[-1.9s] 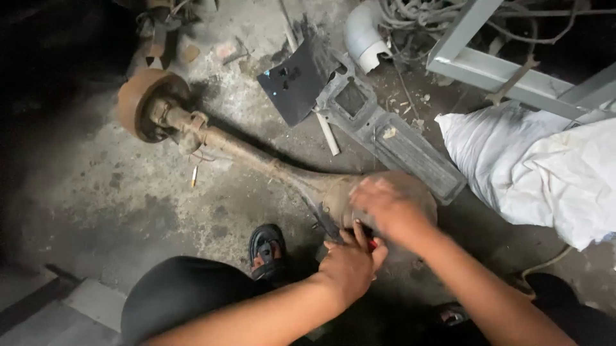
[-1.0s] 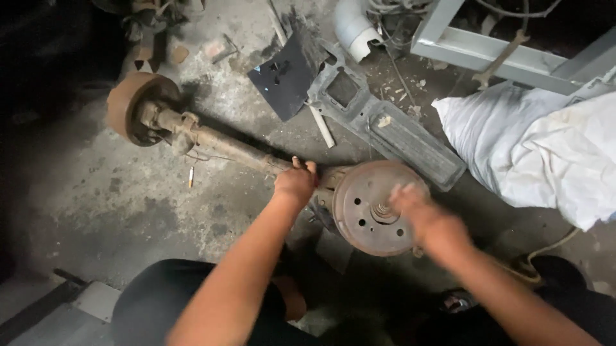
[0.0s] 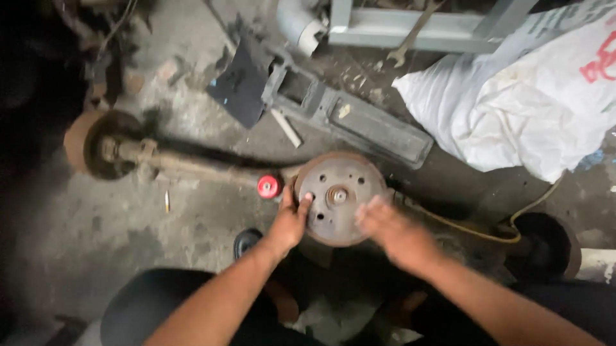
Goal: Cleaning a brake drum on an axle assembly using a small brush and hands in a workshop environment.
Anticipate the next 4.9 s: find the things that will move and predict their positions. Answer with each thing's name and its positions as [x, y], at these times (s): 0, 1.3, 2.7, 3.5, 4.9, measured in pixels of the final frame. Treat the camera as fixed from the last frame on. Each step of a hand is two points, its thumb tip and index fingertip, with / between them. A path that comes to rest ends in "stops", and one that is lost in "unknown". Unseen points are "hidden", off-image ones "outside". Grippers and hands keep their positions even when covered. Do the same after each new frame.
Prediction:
piece of sandpaper: [354, 221] [341, 242] [307, 160] [288, 199] [384, 201]
left hand: [312, 191]/[299, 175] [308, 189]/[291, 175] [309, 215]/[295, 173] [311, 214]/[297, 183] [309, 206]/[302, 164]
right hand: [375, 232]/[362, 219] [371, 239]/[348, 233] [338, 170]/[315, 160] [302, 209]/[292, 199] [391, 224]/[379, 205]

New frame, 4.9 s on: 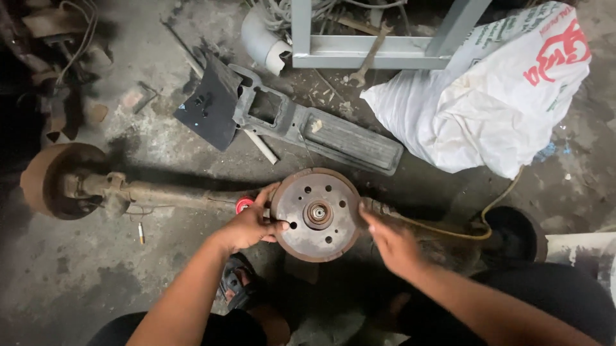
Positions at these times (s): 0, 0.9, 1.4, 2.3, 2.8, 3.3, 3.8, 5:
piece of sandpaper: [364, 213] [331, 219] [320, 272] [348, 203] [324, 267] [346, 204] [389, 229] [378, 239]
left hand: [291, 227]/[280, 185] [302, 243]/[271, 197] [293, 205]/[270, 176] [299, 223]/[264, 205] [304, 211]/[278, 184] [302, 210]/[277, 188] [287, 193]/[274, 187] [283, 197]/[278, 182]
right hand: [373, 236]/[359, 218] [359, 220]/[340, 211] [346, 260]/[323, 252] [376, 212]/[352, 200] [366, 247]/[320, 248] [371, 214]/[353, 200] [395, 221]/[379, 216] [364, 219]/[370, 216]

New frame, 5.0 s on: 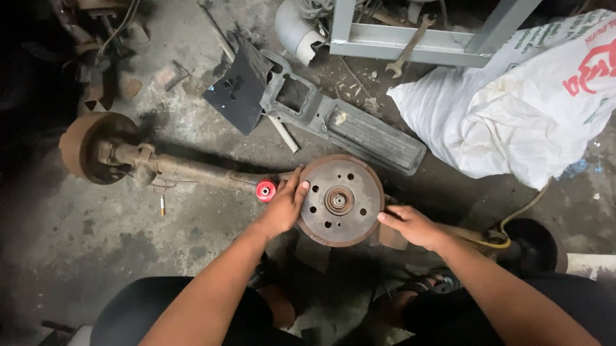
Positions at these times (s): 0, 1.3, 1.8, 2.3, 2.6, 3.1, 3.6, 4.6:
piece of sandpaper: [393, 235] [337, 209] [336, 195] [320, 227] [329, 207] [345, 227] [335, 234] [310, 182]
left hand: [305, 181]/[301, 167] [316, 188]/[303, 168] [316, 187]/[300, 167] [314, 186]/[302, 167] [313, 181]/[301, 168] [313, 184]/[301, 169] [313, 184]/[299, 165] [297, 173]/[302, 167]
right hand: [381, 213]/[387, 212] [358, 230]/[342, 224] [366, 214]/[343, 200] [363, 240]/[318, 222] [366, 211]/[346, 197] [373, 223]/[348, 219] [363, 242]/[343, 236] [338, 207]/[312, 186]

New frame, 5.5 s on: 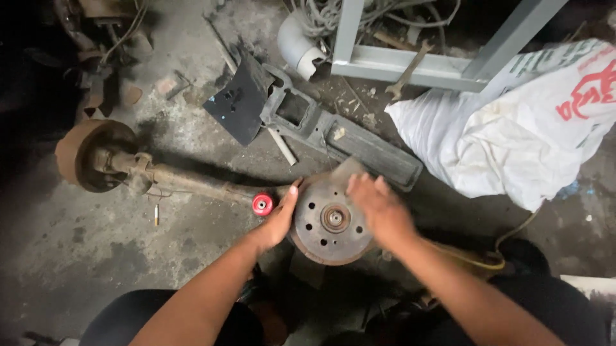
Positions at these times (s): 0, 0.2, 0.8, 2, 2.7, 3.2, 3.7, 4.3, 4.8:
piece of sandpaper: [347, 174] [344, 189] [357, 215] [375, 206] [380, 208] [381, 223] [386, 200] [392, 199] [387, 206]
left hand: [295, 183]/[304, 180] [306, 188]/[303, 179] [330, 216]/[315, 176] stops
right hand: [367, 203]/[350, 187] [367, 225]/[346, 209] [373, 246]/[353, 234] [383, 236]/[375, 214] [384, 230]/[383, 212] [384, 240]/[382, 223] [380, 202]/[379, 197] [381, 196]/[387, 192] [380, 186]/[375, 186]

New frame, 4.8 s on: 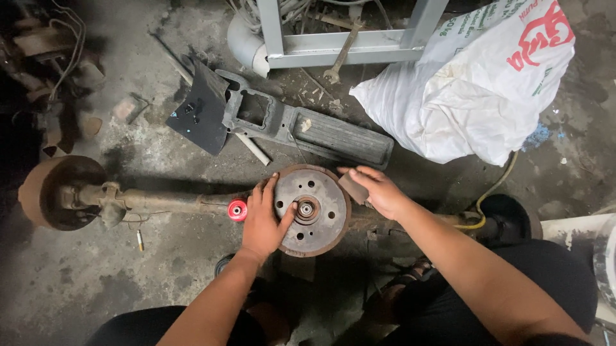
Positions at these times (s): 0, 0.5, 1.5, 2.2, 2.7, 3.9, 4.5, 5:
piece of sandpaper: [353, 187] [357, 186] [355, 189] [350, 186] [350, 194] [346, 194] [336, 213] [330, 240]
right hand: [340, 169]/[339, 170] [347, 185]/[349, 171] [343, 190]/[341, 175] [346, 184]/[343, 174] [348, 202]/[348, 185] [351, 209]/[339, 207] [343, 217]/[329, 214] [344, 216]/[329, 212]

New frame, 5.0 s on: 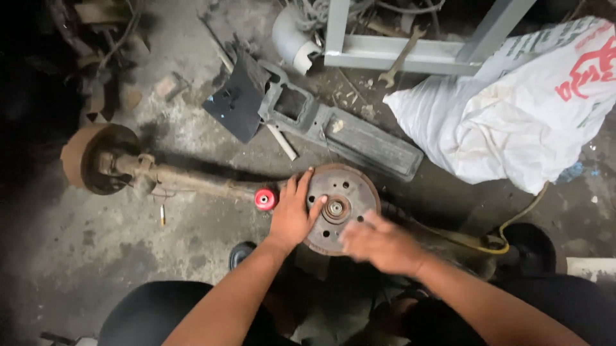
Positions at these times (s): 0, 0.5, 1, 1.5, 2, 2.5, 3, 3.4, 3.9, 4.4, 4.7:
piece of sandpaper: [354, 242] [346, 243] [335, 199] [330, 184] [342, 193] [450, 172] [454, 201] hidden hidden hidden hidden
air blow gun with yellow hose: hidden [393, 209] [393, 209] [393, 209] [393, 209] [393, 209] [393, 209] [393, 209] [391, 202] [396, 184] [401, 204]
left hand: [324, 198]/[309, 169] [314, 190]/[309, 168] [306, 218]/[288, 202] [277, 212]/[267, 192] [265, 211]/[273, 190] [274, 191]/[276, 157] [360, 187]/[356, 154] [334, 179]/[323, 149] [326, 208]/[316, 167] [322, 223]/[318, 169] [325, 219]/[320, 166]
right hand: [371, 221]/[356, 215] [353, 252]/[334, 252] [351, 203]/[329, 202] [343, 194]/[323, 193] [354, 202]/[334, 200] [452, 171]/[444, 166] [448, 199]/[452, 198] [413, 221]/[411, 213] [410, 209]/[402, 206] [396, 195]/[394, 194] [375, 214]/[375, 219]

